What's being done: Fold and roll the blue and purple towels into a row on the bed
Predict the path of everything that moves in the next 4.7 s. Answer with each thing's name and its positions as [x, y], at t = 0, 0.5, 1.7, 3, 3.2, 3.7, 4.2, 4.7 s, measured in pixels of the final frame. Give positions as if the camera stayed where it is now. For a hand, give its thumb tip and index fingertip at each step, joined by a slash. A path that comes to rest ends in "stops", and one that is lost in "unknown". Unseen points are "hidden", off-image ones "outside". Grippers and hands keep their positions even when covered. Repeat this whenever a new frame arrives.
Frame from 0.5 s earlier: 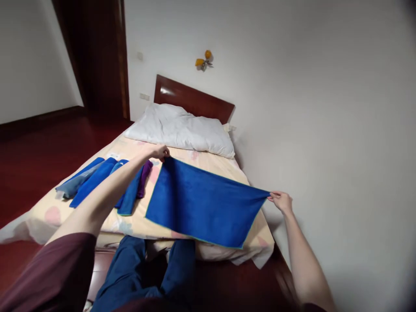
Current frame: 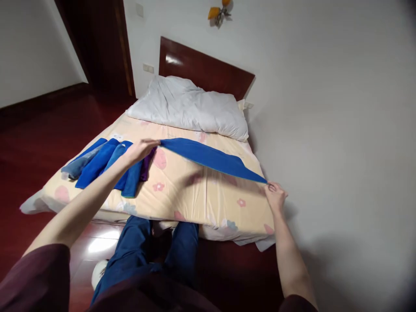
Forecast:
blue towel with green trim: [209, 157] [198, 184] [196, 188] stops
left hand: [154, 146]/[161, 144] [151, 194]/[156, 193] [180, 166]/[177, 160] [167, 178]/[165, 170] [168, 177]/[165, 169] [192, 199]/[193, 190] [161, 200]/[162, 186] [158, 213]/[161, 201]
right hand: [267, 185]/[267, 182] [243, 220]/[241, 219] [219, 176]/[222, 173] [229, 188]/[233, 184] [230, 186]/[233, 184] [190, 195]/[193, 187] [235, 209]/[238, 202] [221, 211]/[225, 204]

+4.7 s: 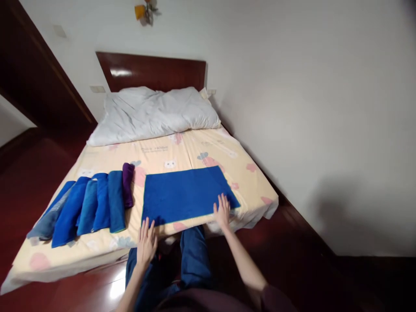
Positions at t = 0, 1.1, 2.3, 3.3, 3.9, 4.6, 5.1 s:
blue towel with green trim: [187, 194] [187, 194] [191, 192] [194, 172] [172, 182] [168, 226] [167, 175]
left hand: [154, 237]/[154, 222] [169, 245]/[173, 245] [188, 167]/[188, 166] [167, 140]/[166, 141] [110, 153]/[110, 146] [118, 197]/[119, 193] [123, 181]/[123, 177]
right hand: [215, 207]/[218, 198] [193, 213]/[192, 218] [197, 217]/[195, 222] [233, 182]/[236, 179] [246, 163]/[250, 154] [220, 186]/[222, 179] [210, 179]/[212, 176]

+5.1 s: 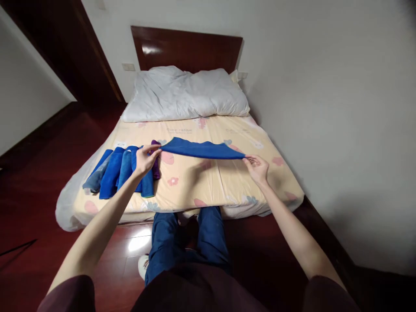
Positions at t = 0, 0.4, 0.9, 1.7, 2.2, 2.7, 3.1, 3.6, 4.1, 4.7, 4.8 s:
blue towel with green trim: [202, 150] [197, 177] [196, 185] [196, 186] [196, 186] [195, 186] [193, 179] [191, 173] [191, 173] [192, 176] [193, 177]
left hand: [161, 149]/[160, 146] [169, 193]/[167, 190] [166, 202]/[163, 198] [172, 167]/[171, 166] [173, 162]/[174, 162] [174, 165]/[174, 165] [170, 159]/[170, 159] [180, 165]/[179, 159] [179, 195]/[178, 186] [168, 195]/[165, 193] [166, 197]/[164, 194]
right hand: [243, 159]/[244, 157] [221, 196]/[224, 197] unknown

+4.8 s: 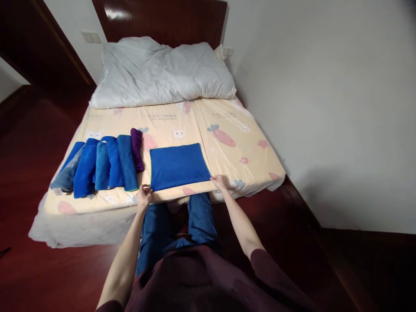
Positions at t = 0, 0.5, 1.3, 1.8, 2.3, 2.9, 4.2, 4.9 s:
blue towel with green trim: [179, 166] [179, 165] [178, 172] [179, 173] [179, 173] [178, 173] [178, 173] [178, 178]
left hand: [152, 189]/[149, 186] [167, 192]/[167, 182] [149, 197]/[155, 190] [147, 197]/[154, 191] [149, 189]/[150, 192] [151, 185]/[150, 190] [155, 196]/[160, 186] [147, 202]/[155, 192]
right hand: [210, 178]/[211, 180] [197, 184]/[194, 175] [210, 187]/[201, 183] [211, 187]/[204, 182] [207, 180]/[210, 184] [206, 175]/[211, 181] [204, 191]/[199, 183] [209, 189]/[202, 185]

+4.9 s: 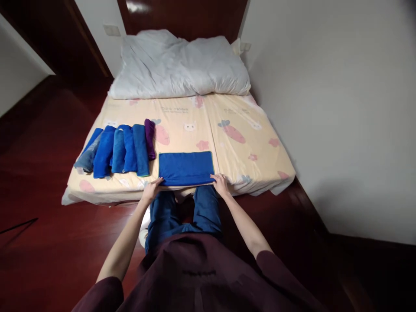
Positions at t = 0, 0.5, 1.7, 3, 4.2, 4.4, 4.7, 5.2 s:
left hand: [157, 188]/[165, 180] [157, 179]/[159, 176] [160, 175]/[159, 174] [163, 181]/[168, 173] [158, 181]/[159, 177] [158, 180]/[157, 174] [158, 179]/[155, 174] [163, 182]/[165, 172]
right hand: [216, 182]/[209, 177] [216, 176]/[215, 176] [214, 173]/[215, 177] [215, 178]/[208, 172] [216, 177]/[217, 180] [216, 176]/[218, 180] [216, 176]/[217, 176] [214, 179]/[214, 172]

